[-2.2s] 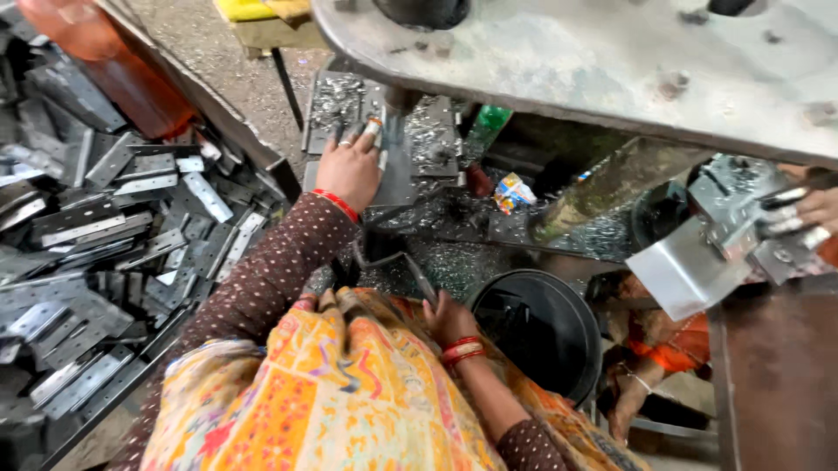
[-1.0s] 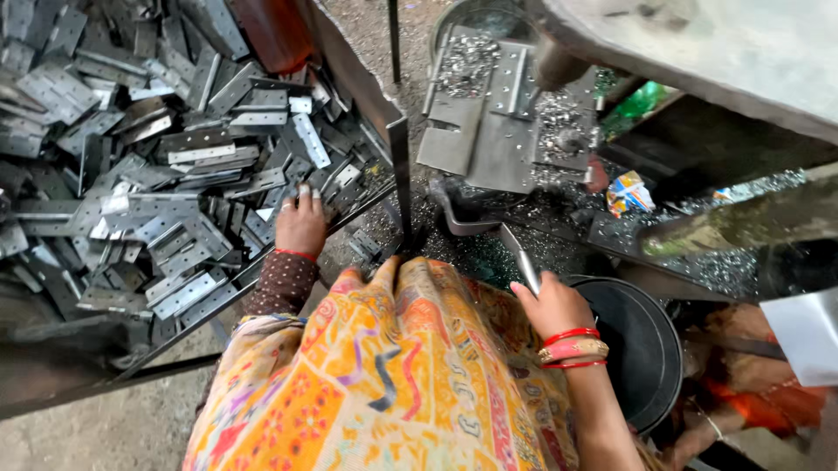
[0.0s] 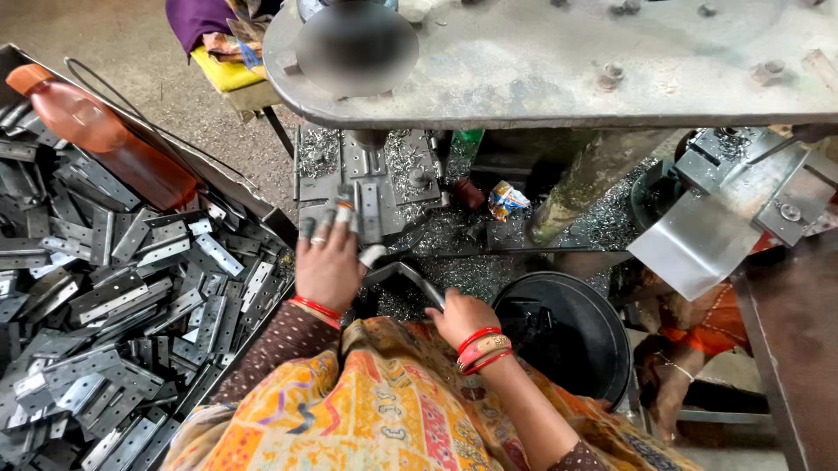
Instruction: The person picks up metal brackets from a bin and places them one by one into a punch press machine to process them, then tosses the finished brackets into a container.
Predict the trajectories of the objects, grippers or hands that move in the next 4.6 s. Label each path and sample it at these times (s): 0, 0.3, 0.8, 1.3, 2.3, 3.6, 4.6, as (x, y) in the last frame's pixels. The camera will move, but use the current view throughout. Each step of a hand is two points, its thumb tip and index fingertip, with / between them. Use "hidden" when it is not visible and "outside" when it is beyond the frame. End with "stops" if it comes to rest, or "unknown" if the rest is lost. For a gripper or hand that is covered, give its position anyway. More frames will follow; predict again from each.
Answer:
perforated steel hinge bracket: (360, 212) (364, 197) (364, 191) (364, 183) (364, 170) (374, 182) (372, 223)
left hand: (367, 250)/(348, 217) (365, 233)/(354, 216) (364, 226)/(352, 214) (363, 230)/(351, 211) (364, 210)/(355, 201) (375, 227)/(369, 219) (374, 263)/(357, 232)

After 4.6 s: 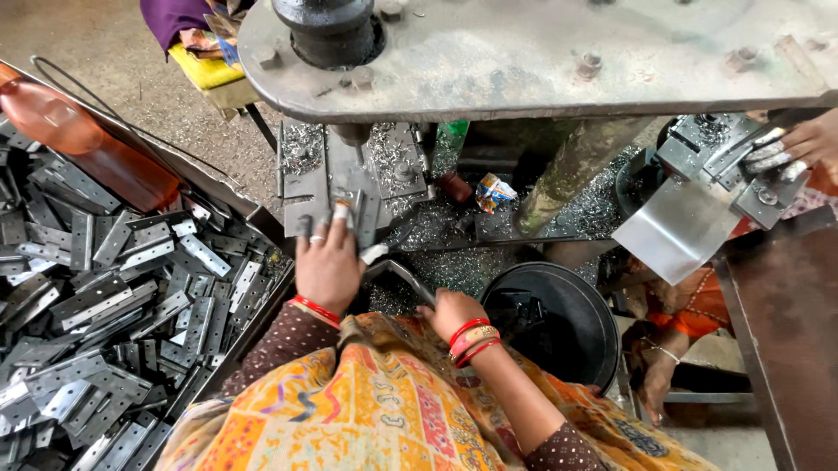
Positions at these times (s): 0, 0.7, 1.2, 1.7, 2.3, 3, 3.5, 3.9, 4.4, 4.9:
bent metal press lever: (397, 268) (404, 278) (402, 278) (402, 276) (398, 270) (409, 263) (411, 262) (405, 265) (412, 278) (400, 271)
perforated steel hinge bracket: (359, 216) (354, 184) (352, 172) (351, 155) stops
perforated steel hinge bracket: hidden hidden hidden hidden hidden (95, 244) (115, 227) (148, 245) (327, 224) (346, 222)
left hand: (362, 256)/(344, 225) (353, 219)/(343, 202) (352, 208)/(343, 198) (349, 199)/(342, 189) (343, 192)/(341, 181) (277, 284)/(261, 268) (162, 233)/(159, 224) (175, 250)/(160, 239) (323, 251)/(328, 229) (358, 259)/(336, 241)

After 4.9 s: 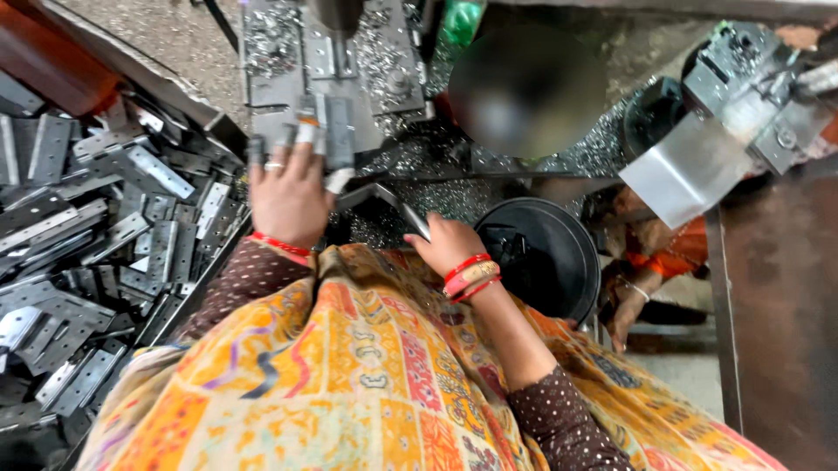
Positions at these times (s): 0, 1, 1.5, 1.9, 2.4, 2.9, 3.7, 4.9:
bent metal press lever: (386, 195) (387, 198) (391, 210) (389, 217) (391, 211) (387, 208) stops
perforated steel hinge bracket: (327, 128) (333, 103) (330, 99) (328, 82) (334, 76) (328, 75) (331, 49) (315, 96)
left hand: (340, 178)/(315, 155) (335, 142)/(324, 122) (337, 142)/(323, 122) (334, 129)/(323, 106) (336, 117)/(326, 108) (329, 123)/(323, 112) (333, 105)/(324, 101) (332, 139)/(326, 138)
right hand: (407, 236)/(432, 232) (416, 245)/(435, 242) (415, 251)/(431, 255) (412, 255)/(428, 256) (414, 255)/(434, 256) stops

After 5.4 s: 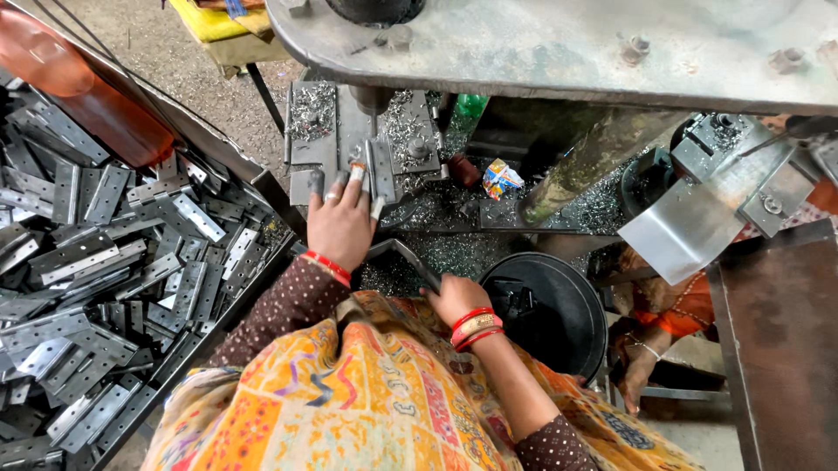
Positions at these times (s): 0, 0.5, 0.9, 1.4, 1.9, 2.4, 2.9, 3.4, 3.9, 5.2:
bent metal press lever: (402, 249) (406, 258) (403, 249) (402, 250) (404, 258) (406, 261) (422, 242) (422, 242) (419, 244) (413, 244)
perforated steel hinge bracket: (372, 170) (365, 158) (366, 144) (365, 138) (364, 133) (365, 130) (367, 112) stops
perforated steel hinge bracket: hidden hidden hidden hidden hidden hidden hidden (140, 225) (145, 229) (185, 238)
left hand: (375, 209)/(361, 194) (363, 197)/(352, 184) (363, 181)/(354, 172) (361, 188)/(352, 177) (361, 181)/(353, 169) (362, 171)/(355, 162) (297, 274)/(295, 252) (177, 253)/(179, 239) (187, 267)/(170, 236) (191, 251)/(181, 230)
right hand: (421, 292)/(445, 294) (425, 297)/(437, 299) (425, 295)/(446, 299) (423, 293)/(441, 298) (422, 297)/(438, 299) (426, 295)/(441, 296) (440, 284)/(464, 284) (441, 285)/(465, 284) (437, 285)/(462, 284) (433, 287)/(459, 287)

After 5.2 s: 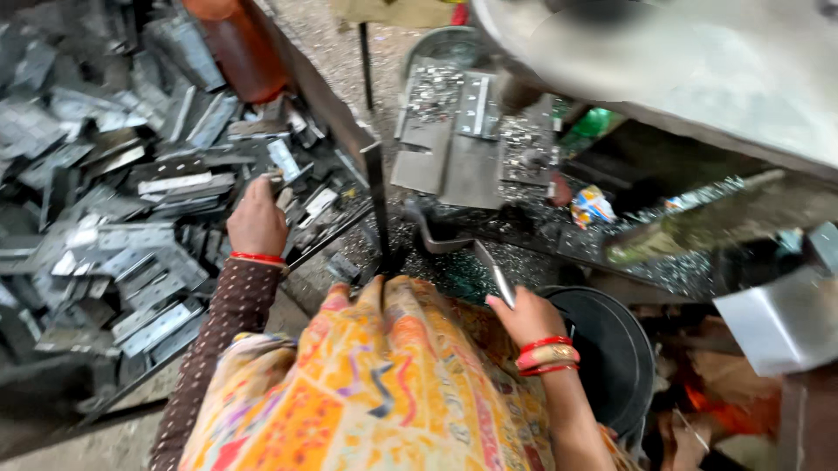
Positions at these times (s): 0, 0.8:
perforated steel hinge bracket: (272, 186) (434, 172)
left hand: (274, 200)/(272, 178) (404, 202)/(409, 165)

